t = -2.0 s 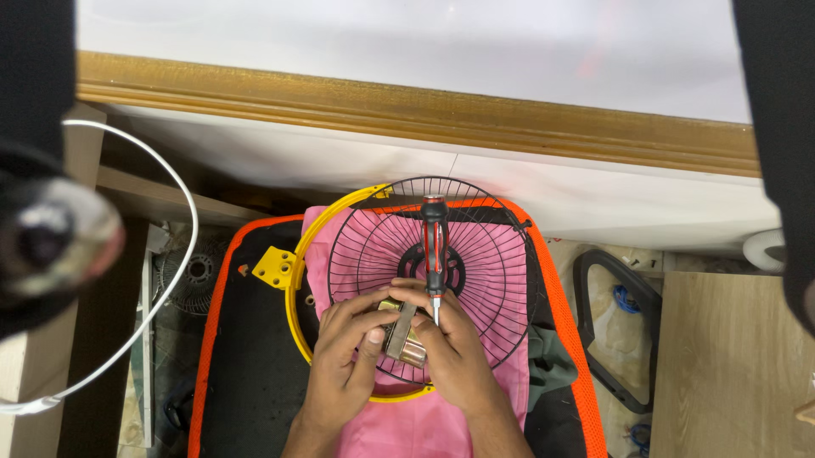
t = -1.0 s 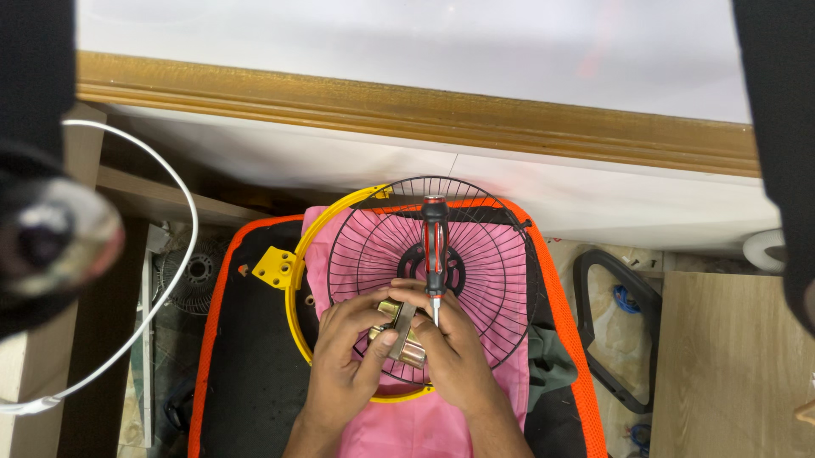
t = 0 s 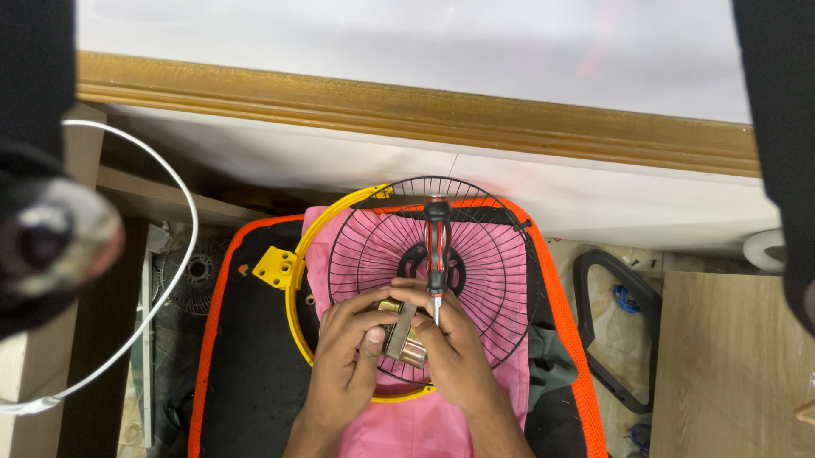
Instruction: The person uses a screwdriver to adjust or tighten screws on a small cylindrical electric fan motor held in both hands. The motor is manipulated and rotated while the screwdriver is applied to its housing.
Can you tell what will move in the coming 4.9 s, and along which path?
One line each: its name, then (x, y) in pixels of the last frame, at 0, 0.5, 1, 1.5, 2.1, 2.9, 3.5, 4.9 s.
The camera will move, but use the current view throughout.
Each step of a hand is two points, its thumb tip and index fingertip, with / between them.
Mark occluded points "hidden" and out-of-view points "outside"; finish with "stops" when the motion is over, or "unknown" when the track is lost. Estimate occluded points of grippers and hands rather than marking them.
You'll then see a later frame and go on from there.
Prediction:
red and black screwdriver: (437, 252) (438, 252) (439, 252) (442, 252) (444, 252) (451, 252) (449, 252) (496, 338)
left hand: (384, 329)/(395, 315) (394, 339)/(386, 315) (398, 335)/(389, 318) (394, 338)/(387, 320) (392, 335)/(389, 320) (386, 336)/(392, 313) (394, 337)/(391, 323) (399, 339)/(390, 312)
right hand: (417, 317)/(394, 295) (417, 318)/(393, 295) (417, 317)/(396, 295) (418, 319)/(396, 295) (418, 318)/(397, 295) (418, 315)/(399, 295) (417, 316)/(399, 297) (408, 312)/(407, 321)

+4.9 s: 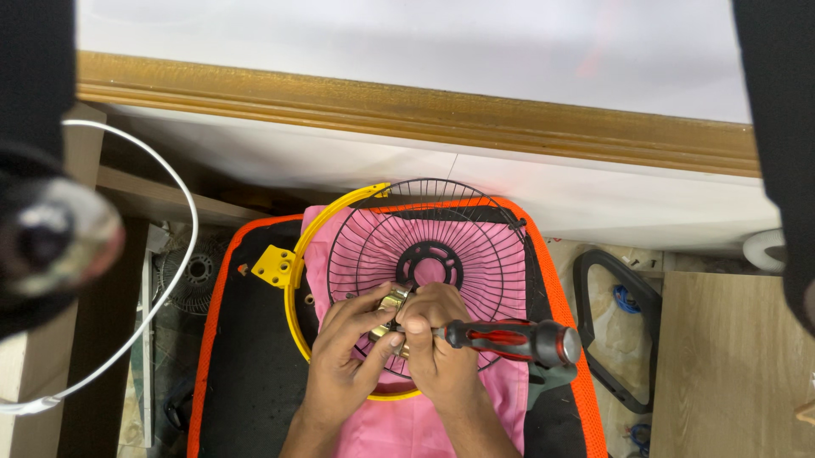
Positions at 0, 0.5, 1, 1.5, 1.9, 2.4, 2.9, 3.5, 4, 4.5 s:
red and black screwdriver: (497, 338) (509, 353) (461, 336) (443, 324) (446, 341) (430, 350) (475, 356) (462, 350) (450, 357) (463, 378)
left hand: (400, 338)/(391, 312) (401, 337)/(392, 316) (392, 332)/(387, 315) (389, 325)/(388, 313) stops
right hand: (409, 312)/(408, 320) (420, 320)/(412, 321) (385, 317)/(389, 314) (431, 341)/(406, 276) (400, 349)/(415, 313) (408, 350)/(395, 315) (429, 360)/(424, 306) (430, 355)/(415, 297) (408, 363)/(402, 315) (397, 354)/(394, 318)

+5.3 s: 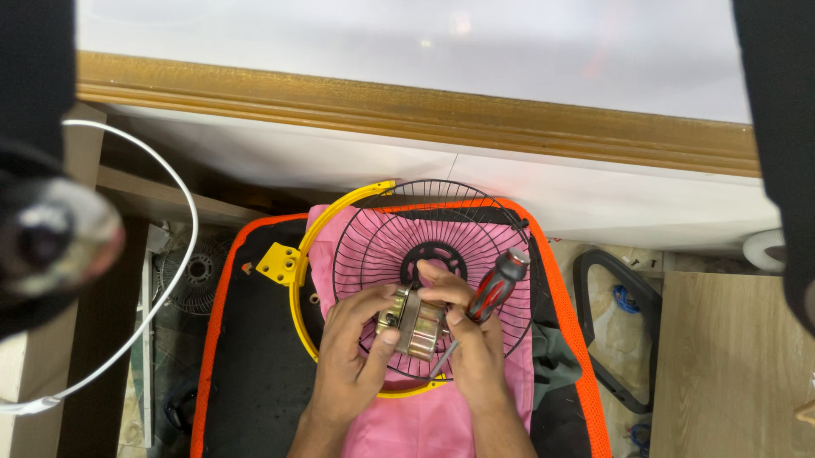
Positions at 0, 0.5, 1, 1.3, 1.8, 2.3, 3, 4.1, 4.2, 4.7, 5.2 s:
small metal fan motor: (411, 323) (403, 331) (400, 332) (400, 331) (400, 331) (403, 332) (408, 337) (429, 376) (430, 375) (432, 383) (448, 373)
red and black screwdriver: (490, 295) (434, 297) (431, 297) (432, 296) (432, 296) (434, 296) (446, 302) (480, 359) (483, 358) (485, 368) (505, 351)
left hand: (396, 331)/(391, 302) (392, 330)/(387, 300) (397, 333)/(386, 308) (385, 326)/(391, 312) (401, 335)/(387, 313) (396, 331)/(394, 314) (409, 347)/(396, 319) (428, 394)/(404, 373) (429, 396)/(405, 374) (430, 412)/(410, 376) (447, 395)/(429, 367)
right hand: (455, 313)/(427, 297) (413, 315)/(397, 296) (409, 316)/(397, 297) (408, 317)/(396, 298) (409, 318)/(397, 300) (411, 317)/(399, 299) (419, 322)/(407, 305) (443, 372)/(428, 351) (445, 371)/(430, 350) (446, 385)/(433, 358) (461, 368)/(450, 345)

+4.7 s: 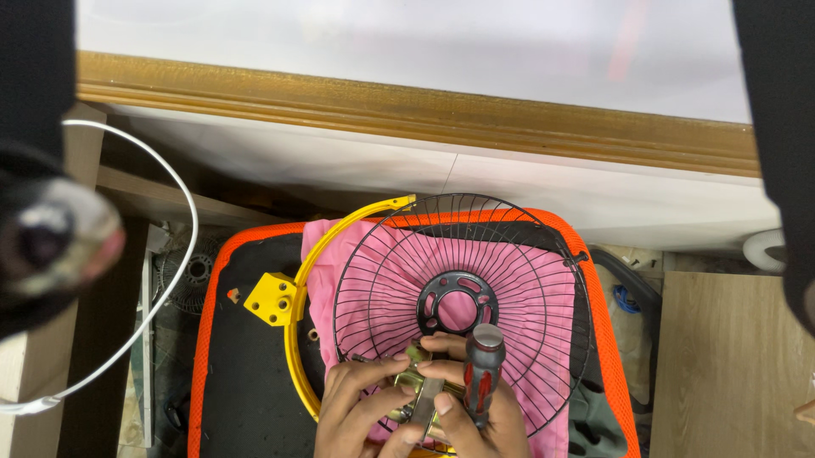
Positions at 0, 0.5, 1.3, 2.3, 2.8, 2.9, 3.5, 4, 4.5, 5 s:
small metal fan motor: (427, 398) (442, 386) (461, 379) (447, 344) (422, 346) (424, 348) (442, 358) (446, 354) (448, 363) (443, 364)
red and black screwdriver: (481, 380) (501, 362) (524, 358) (505, 309) (478, 309) (480, 311) (499, 323) (506, 316) (509, 329) (500, 328)
left hand: (425, 430)/(403, 391) (442, 409)/(422, 381) (453, 399)/(442, 371) (437, 351)/(434, 328) (410, 355)/(408, 331) (408, 358)/(408, 334) (429, 367)/(435, 347) (435, 362)/(439, 340) (436, 376)/(431, 350) (429, 375)/(427, 358)
right hand: (441, 399)/(427, 371) (456, 380)/(444, 356) (481, 372)/(465, 348) (472, 322)/(457, 303) (446, 327)/(433, 307) (445, 329)/(432, 311) (461, 339)/(450, 318) (470, 334)/(457, 312) (470, 347)/(458, 324) (462, 346)/(451, 324)

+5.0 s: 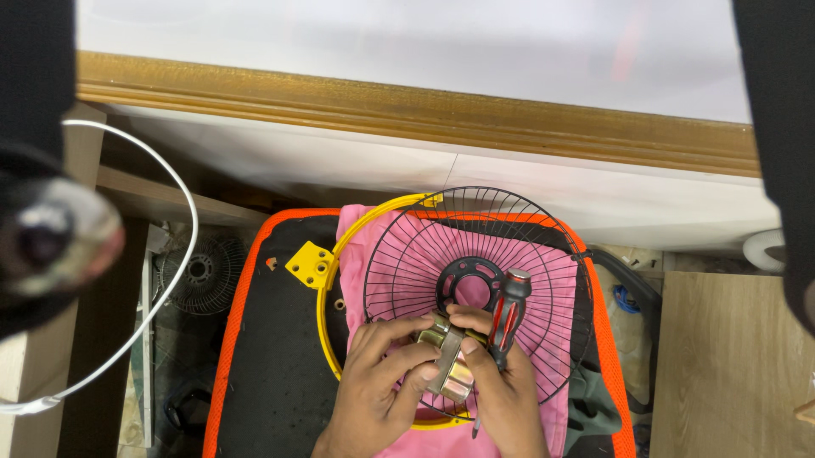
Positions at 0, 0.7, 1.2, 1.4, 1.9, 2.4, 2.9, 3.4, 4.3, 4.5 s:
small metal fan motor: (450, 360) (426, 333) (422, 330) (424, 336) (429, 345) (434, 356) (447, 372) (454, 386) (464, 386) (464, 388)
red and black screwdriver: (504, 326) (477, 293) (470, 288) (475, 297) (484, 307) (491, 321) (506, 342) (518, 360) (529, 355) (527, 354)
left hand: (437, 370)/(434, 354) (410, 333)/(414, 318) (404, 328)/(410, 316) (423, 344)/(413, 328) (420, 347)/(410, 324) (426, 364)/(413, 339) (438, 390)/(429, 369) (447, 411)/(429, 389) (456, 400)/(446, 382) (460, 409)/(434, 386)
right hand: (467, 343)/(456, 322) (447, 313)/(434, 292) (441, 308)/(429, 290) (445, 317)/(434, 298) (452, 324)/(442, 304) (458, 338)/(448, 317) (468, 358)/(457, 336) (477, 377)/(467, 351) (490, 373)/(480, 348) (490, 373)/(478, 348)

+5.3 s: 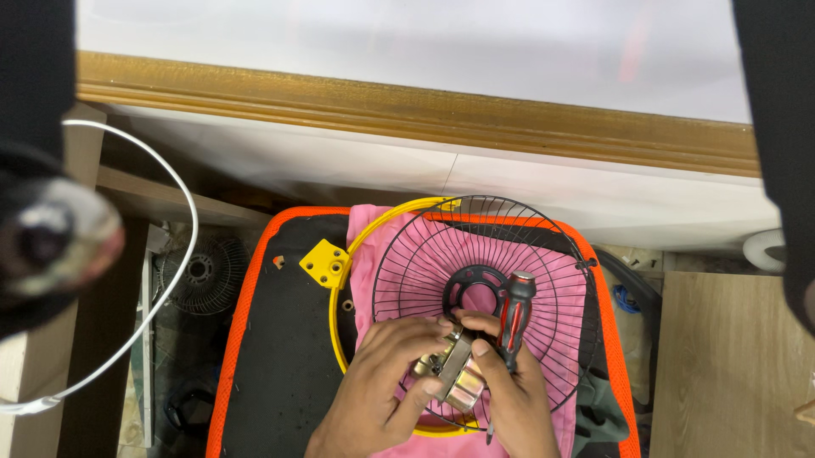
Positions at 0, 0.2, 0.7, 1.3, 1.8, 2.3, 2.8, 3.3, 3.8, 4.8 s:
small metal fan motor: (455, 369) (454, 363) (439, 345) (451, 345) (452, 349) (451, 347) (451, 353) (458, 360) (463, 364) (469, 377)
red and black screwdriver: (513, 328) (509, 318) (490, 300) (503, 303) (506, 308) (507, 306) (509, 312) (512, 322) (516, 327) (526, 342)
left hand: (438, 381)/(439, 348) (437, 363)/(446, 347) (418, 346)/(426, 330) (437, 348)/(439, 334) (434, 346)/(442, 331) (447, 358)/(437, 322) (448, 359)/(435, 338) (448, 364)/(446, 345) (449, 371)/(449, 350) (461, 391)/(448, 365)
right hand: (480, 346)/(466, 325) (477, 336)/(463, 315) (461, 316)/(448, 298) (473, 318)/(461, 300) (475, 324)/(463, 306) (475, 320)/(462, 302) (477, 329)/(464, 310) (481, 336)/(469, 316) (484, 342)/(472, 319) (491, 356)/(481, 334)

